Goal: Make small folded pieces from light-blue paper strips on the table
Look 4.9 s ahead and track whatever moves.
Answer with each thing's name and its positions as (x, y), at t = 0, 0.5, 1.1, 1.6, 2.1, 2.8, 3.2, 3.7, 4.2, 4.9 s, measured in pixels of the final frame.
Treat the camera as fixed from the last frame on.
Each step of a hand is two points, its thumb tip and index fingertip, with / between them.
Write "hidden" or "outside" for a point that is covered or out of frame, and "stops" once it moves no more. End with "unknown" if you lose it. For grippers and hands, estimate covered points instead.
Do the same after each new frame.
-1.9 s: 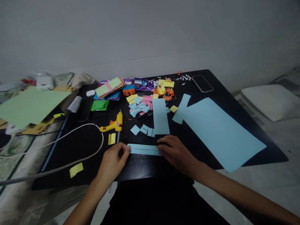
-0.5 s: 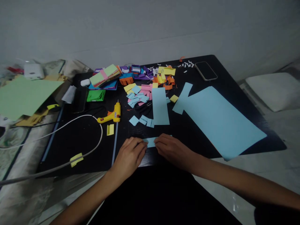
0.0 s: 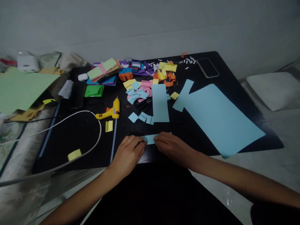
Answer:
folded light-blue paper strip: (150, 139) (150, 139) (149, 139) (148, 139) (148, 140) (148, 138) (148, 139) (148, 139) (148, 140) (155, 130)
left hand: (145, 145)/(147, 145) (144, 147)/(147, 144) (142, 157)/(151, 146) (148, 155)/(150, 144) (141, 156)/(144, 146) (131, 159)/(132, 148) (131, 157)/(132, 148) (130, 150)/(130, 150) (128, 141)/(129, 137) (143, 138)/(145, 140)
right hand: (159, 144)/(158, 150) (160, 143)/(158, 149) (161, 154)/(152, 145) (164, 152)/(161, 141) (173, 148)/(169, 137) (147, 154)/(141, 146) (157, 149)/(154, 140) (172, 139)/(169, 135) (170, 135)/(167, 131) (168, 124)/(169, 121)

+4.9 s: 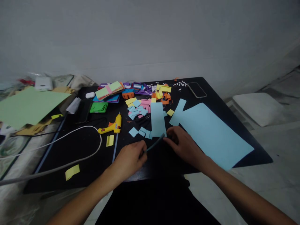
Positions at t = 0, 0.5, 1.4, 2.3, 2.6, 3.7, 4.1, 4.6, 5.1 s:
folded light-blue paper strip: (154, 144) (147, 140) (137, 152) (131, 149) (143, 133) (148, 129) (149, 129) (141, 143) (146, 144)
left hand: (143, 153)/(145, 154) (151, 134)/(145, 133) (151, 132)/(145, 131) (149, 134)/(149, 133) (148, 133)/(149, 131) (148, 131)/(145, 133) (149, 131)/(147, 130) (150, 131)/(147, 129) (151, 132)/(148, 135)
right hand: (166, 138)/(166, 136) (150, 126)/(150, 129) (152, 134)/(148, 133) (151, 132)/(150, 129) (151, 132)/(149, 129) (151, 129)/(150, 127) (151, 127)/(152, 124) stops

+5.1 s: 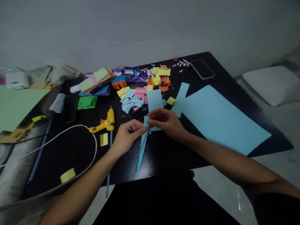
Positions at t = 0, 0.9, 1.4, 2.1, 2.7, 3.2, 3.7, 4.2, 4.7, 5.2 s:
folded light-blue paper strip: (143, 142) (150, 144) (156, 147) (161, 144) (161, 144) (160, 144) (160, 144) (163, 142) (162, 141) (158, 137)
left hand: (148, 128)/(145, 131) (150, 130)/(149, 133) (143, 127)/(144, 123) (144, 129)/(146, 126) (143, 129)/(145, 127) (144, 130)/(147, 128) (143, 130)/(146, 128) (141, 128)/(144, 126) (136, 123)/(139, 122) (137, 122)/(137, 126)
right hand: (146, 123)/(148, 117) (147, 124)/(147, 118) (145, 129)/(145, 122) (146, 127)/(146, 122) (145, 130)/(146, 124) (146, 129)/(146, 124) (146, 127)/(145, 121) (144, 126)/(144, 131) (144, 127)/(145, 131) (142, 130)/(144, 133)

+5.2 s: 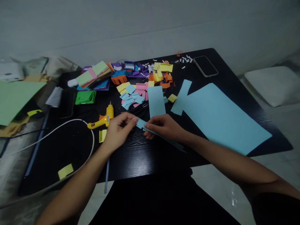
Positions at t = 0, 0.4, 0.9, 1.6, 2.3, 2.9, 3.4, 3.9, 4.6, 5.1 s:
folded light-blue paper strip: (158, 134) (145, 125) (140, 114) (133, 138) (132, 145) (130, 146) (129, 146) (129, 146) (133, 140) (134, 141)
left hand: (138, 118)/(137, 123) (137, 119)/(137, 119) (120, 119)/(119, 120) (149, 128)/(144, 135) (146, 123)/(144, 128) (145, 124)/(144, 130) (145, 124)/(144, 128) (146, 124)/(144, 128) (146, 124)/(144, 126) (147, 127)/(146, 129)
right hand: (143, 127)/(144, 130) (144, 130)/(147, 132) (155, 111)/(156, 113) (148, 120)/(150, 121) (146, 126)/(146, 122) (145, 129)/(145, 124) (147, 128)/(145, 125) (148, 128)/(146, 125) (149, 119)/(151, 121) (146, 123)/(148, 123)

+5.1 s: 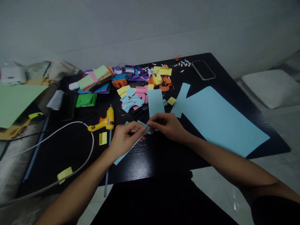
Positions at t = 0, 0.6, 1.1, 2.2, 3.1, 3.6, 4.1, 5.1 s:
folded light-blue paper strip: (134, 144) (135, 142) (138, 138) (144, 124) (143, 145) stops
left hand: (147, 130)/(146, 132) (147, 129)/(147, 131) (147, 130)/(146, 133) (141, 126)/(141, 131) (138, 146)/(141, 144) (136, 148)/(139, 145) (136, 149)/(139, 148) (138, 160)/(139, 145)
right hand: (146, 125)/(148, 126) (145, 127)/(147, 127) (146, 128)/(148, 127) (151, 118)/(151, 115) (151, 145)/(148, 148) (150, 147)/(147, 150) (150, 147)/(147, 152) (149, 158)/(144, 149)

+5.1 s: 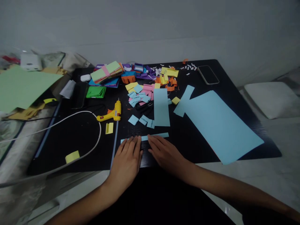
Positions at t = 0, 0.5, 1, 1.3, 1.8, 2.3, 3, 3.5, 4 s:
left hand: (140, 151)/(142, 138) (130, 153)/(128, 140) (141, 151)/(145, 138) (144, 152)/(147, 139) (149, 152)/(147, 139) (147, 153)/(143, 137) (135, 152)/(131, 138) (135, 153)/(130, 137) (131, 145)/(131, 138)
right hand: (150, 149)/(146, 142) (148, 150)/(146, 141) (146, 153)/(145, 140) (150, 150)/(147, 139) (168, 145)/(165, 135) (168, 144)/(164, 135) (152, 144)/(149, 134) (145, 150)/(144, 136) (164, 138)/(160, 132)

